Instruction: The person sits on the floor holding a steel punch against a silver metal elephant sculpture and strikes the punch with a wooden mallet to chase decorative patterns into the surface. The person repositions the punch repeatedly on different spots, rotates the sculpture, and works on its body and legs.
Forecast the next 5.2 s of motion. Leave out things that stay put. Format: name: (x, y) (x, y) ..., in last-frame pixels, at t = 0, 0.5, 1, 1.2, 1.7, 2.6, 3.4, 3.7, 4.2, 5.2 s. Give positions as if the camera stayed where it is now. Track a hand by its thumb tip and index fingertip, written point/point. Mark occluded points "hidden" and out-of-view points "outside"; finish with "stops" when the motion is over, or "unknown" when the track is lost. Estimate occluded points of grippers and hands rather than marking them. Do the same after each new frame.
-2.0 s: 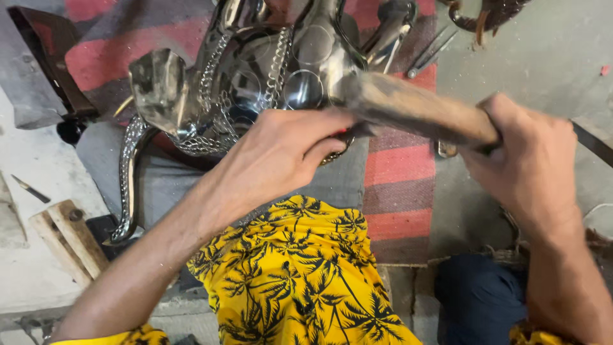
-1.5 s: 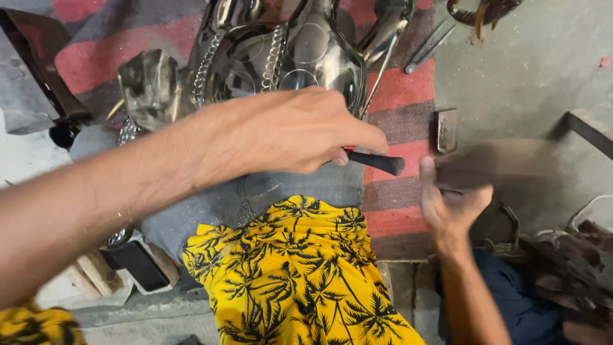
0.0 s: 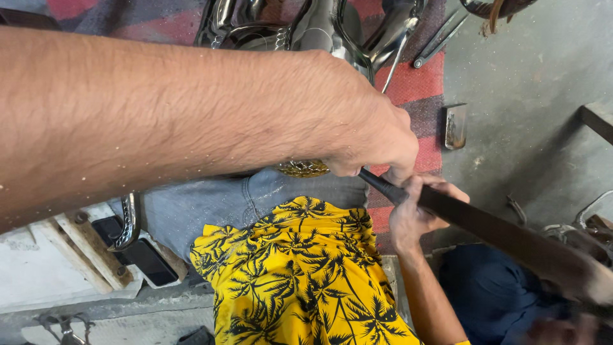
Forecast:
steel punch with red band: (376, 182) (377, 177) (377, 155) (372, 141) (346, 123) (296, 128) (308, 109) (313, 102) (323, 113) (378, 122)
wooden stick mallet: (493, 233) (498, 226) (525, 166) (539, 118) (566, 47) (323, 40) (314, 114) (453, 29) (492, 27) (409, 83)
left hand: (346, 170)/(391, 192) (360, 167)/(416, 183) (335, 142)/(395, 142) (343, 144)/(385, 125) (336, 141)/(348, 103) (310, 145)/(296, 121) (299, 148)/(276, 136) (327, 129)/(315, 87) (338, 131)/(326, 99) (365, 141)/(381, 101)
right hand: (416, 174)/(440, 183) (407, 177)/(422, 184) (429, 168)/(444, 175) (441, 143)/(459, 149) (477, 96)/(495, 100) (439, 79)/(433, 26) (435, 99)/(414, 59) (451, 86)/(449, 20) (479, 52)/(458, 25) (463, 118)/(489, 101)

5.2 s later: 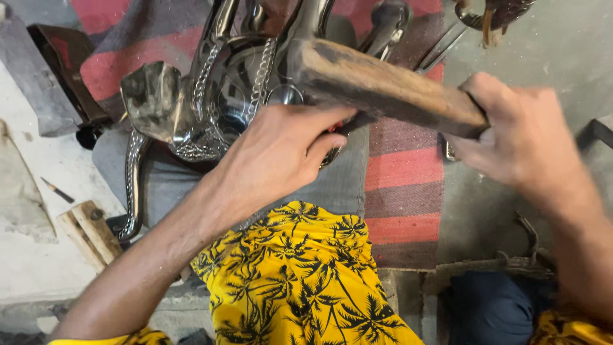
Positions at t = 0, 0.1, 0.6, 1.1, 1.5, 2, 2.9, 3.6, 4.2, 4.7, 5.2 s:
steel punch with red band: (352, 123) (358, 123) (366, 145) (364, 164) (359, 182) (360, 179) (364, 177) hidden hidden (173, 288) (176, 297)
wooden stick mallet: (393, 89) (473, 84) (514, 118) (421, 166) (437, 217) (419, 193) (428, 212) (442, 143) (433, 76) (411, 16) outside
silver metal elephant sculpture: (244, 91) (244, 91) (244, 91) (244, 91) (244, 91) (244, 91) (244, 91) (244, 91) (247, 104) (256, 110) (243, 108)
left hand: (340, 141)/(354, 102) (347, 143)/(365, 107) (335, 149)/(381, 130) (336, 162)/(376, 156) (330, 172)/(388, 181) (329, 165)/(375, 176) (333, 159)/(378, 185) (175, 60)/(209, 8) (150, 183)/(119, 192) (195, 282)/(177, 288) (196, 294)/(181, 303)
right hand: (446, 124)/(471, 106) (444, 129)/(468, 120) (416, 160)/(434, 165) (399, 180)/(409, 187) (397, 182)/(409, 188) (389, 183)/(394, 190) (393, 174)/(419, 175) (377, 167)/(391, 169) (363, 116)/(378, 93) (380, 62)/(379, 51) (385, 37)/(379, 39)

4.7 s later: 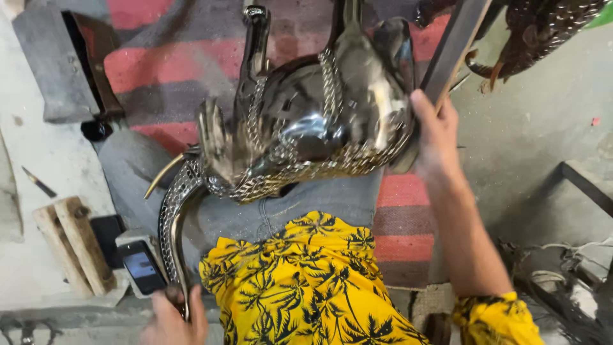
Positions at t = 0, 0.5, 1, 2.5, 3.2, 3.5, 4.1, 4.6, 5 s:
steel punch with red band: (174, 295) (174, 306) (208, 275) (355, 130) (354, 129) (315, 120) (300, 122) (326, 125) (362, 146)
wooden stick mallet: (448, 58) (445, 42) (447, 51) (523, 125) (505, 74) (473, 24) (351, 58) (419, 43) (450, 143)
silver metal elephant sculpture: (302, 120) (293, 116) (289, 126) (251, 75) stops
left hand: (198, 290)/(178, 296) (196, 303)/(180, 313) (203, 285)/(199, 268) (341, 144)/(364, 112) (333, 143)/(358, 111) (319, 138)/(313, 112) (312, 137)/(298, 124) (327, 141)/(326, 112) (330, 152)/(365, 137)
right hand: (416, 91)/(414, 82) (424, 72)/(415, 73) (432, 88)/(423, 92) (459, 144)/(472, 142) (457, 122)/(473, 117) (432, 79)/(437, 55) (423, 75)/(415, 45) (437, 87)/(453, 63) (451, 138)/(471, 130)

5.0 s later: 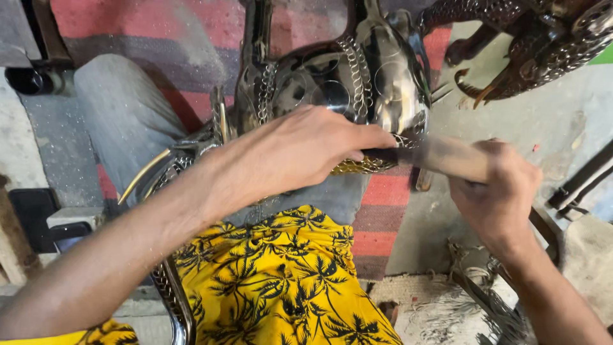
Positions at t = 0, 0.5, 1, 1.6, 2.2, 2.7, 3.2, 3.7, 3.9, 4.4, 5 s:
steel punch with red band: (379, 153) (388, 129) (393, 140) (386, 130) (360, 108) (340, 102) (323, 117) (311, 118) (313, 120) (308, 113) (309, 116)
wooden stick mallet: (450, 158) (524, 133) (541, 140) (541, 132) (444, 67) outside (361, 67) (334, 38) (334, 39) (328, 11) (310, 50)
left hand: (345, 154)/(385, 145) (365, 139)/(407, 114) (366, 139)/(414, 126) (355, 137)/(398, 115) (351, 125)/(361, 90) (339, 126)/(339, 93) (331, 131)/(320, 116) (325, 134)/(311, 120) (323, 137)/(310, 122) (325, 131)/(307, 110) (326, 132)/(310, 113)
right hand: (451, 154)/(473, 150) (446, 163)/(454, 167) (484, 149)/(505, 146) (467, 143)/(479, 140) (471, 97)/(492, 81) (464, 75)/(472, 29) (464, 72)/(456, 33) (445, 55)/(448, 22) (447, 55)/(444, 28) (419, 61)/(390, 3) (417, 53)/(395, 22)

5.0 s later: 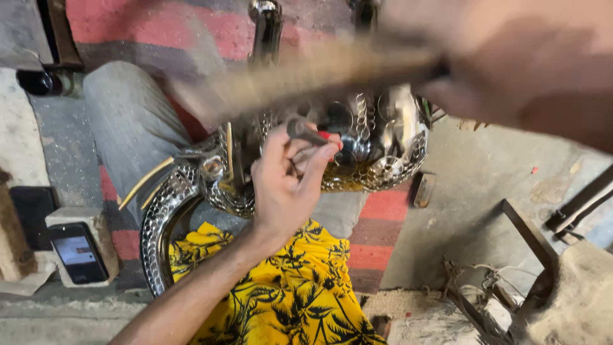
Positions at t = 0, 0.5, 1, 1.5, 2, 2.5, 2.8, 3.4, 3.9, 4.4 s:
steel punch with red band: (312, 135) (328, 126) (365, 135) (391, 163) (390, 164) (385, 158) (385, 164) (375, 162) (337, 152) (311, 155)
wooden stick mallet: (316, 75) (356, 56) (456, 80) (521, 173) (464, 173) (503, 176) (528, 188) (502, 151) (412, 97) (436, 83)
left hand: (328, 151)/(313, 132) (336, 146)/(331, 120) (357, 152)/(366, 114) (364, 165)/(406, 153) (362, 169)/(400, 153) (359, 166)/(401, 150) (346, 157)/(401, 151) (346, 164)/(387, 151) (338, 166)/(337, 139) (327, 168)/(311, 150)
right hand: (419, 84)/(399, 54) (433, 89)/(437, 55) (487, 117)/(498, 114) (475, 168)/(486, 171) (454, 187)/(469, 195) (450, 184)/(460, 181) (487, 176)/(500, 173) (463, 179)/(474, 181) (474, 112)/(470, 108) (480, 103)/(477, 101)

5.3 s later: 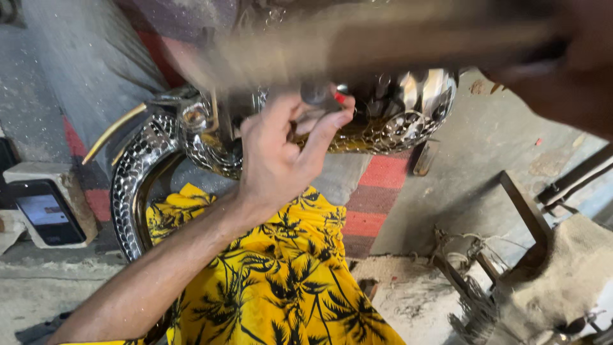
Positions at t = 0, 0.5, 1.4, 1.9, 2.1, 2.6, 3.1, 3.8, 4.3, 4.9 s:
steel punch with red band: (326, 96) (359, 94) (400, 152) (402, 166) (400, 166) (413, 118) (405, 155) (406, 128) (386, 87) (347, 76)
wooden stick mallet: (378, 43) (407, 82) (467, 164) (528, 218) (528, 220) (475, 204) (532, 205) (540, 164) (564, 100) (456, 26)
left hand: (337, 114)/(330, 87) (356, 120)/(360, 83) (367, 141)/(425, 141) (354, 141)/(410, 164) (347, 142)/(405, 164) (380, 133)/(431, 113) (366, 129)/(419, 145) (349, 110)/(418, 114) (369, 102)/(407, 69) (344, 106)/(350, 54)
right hand: (506, 47)/(504, 51) (510, 54)/(511, 61) (476, 147)/(496, 153) (459, 167)/(479, 174) (449, 168)/(467, 179) (408, 169)/(434, 169) (455, 166)/(468, 173) (472, 148)/(482, 155) (521, 106)/(517, 113) (487, 49)/(489, 53)

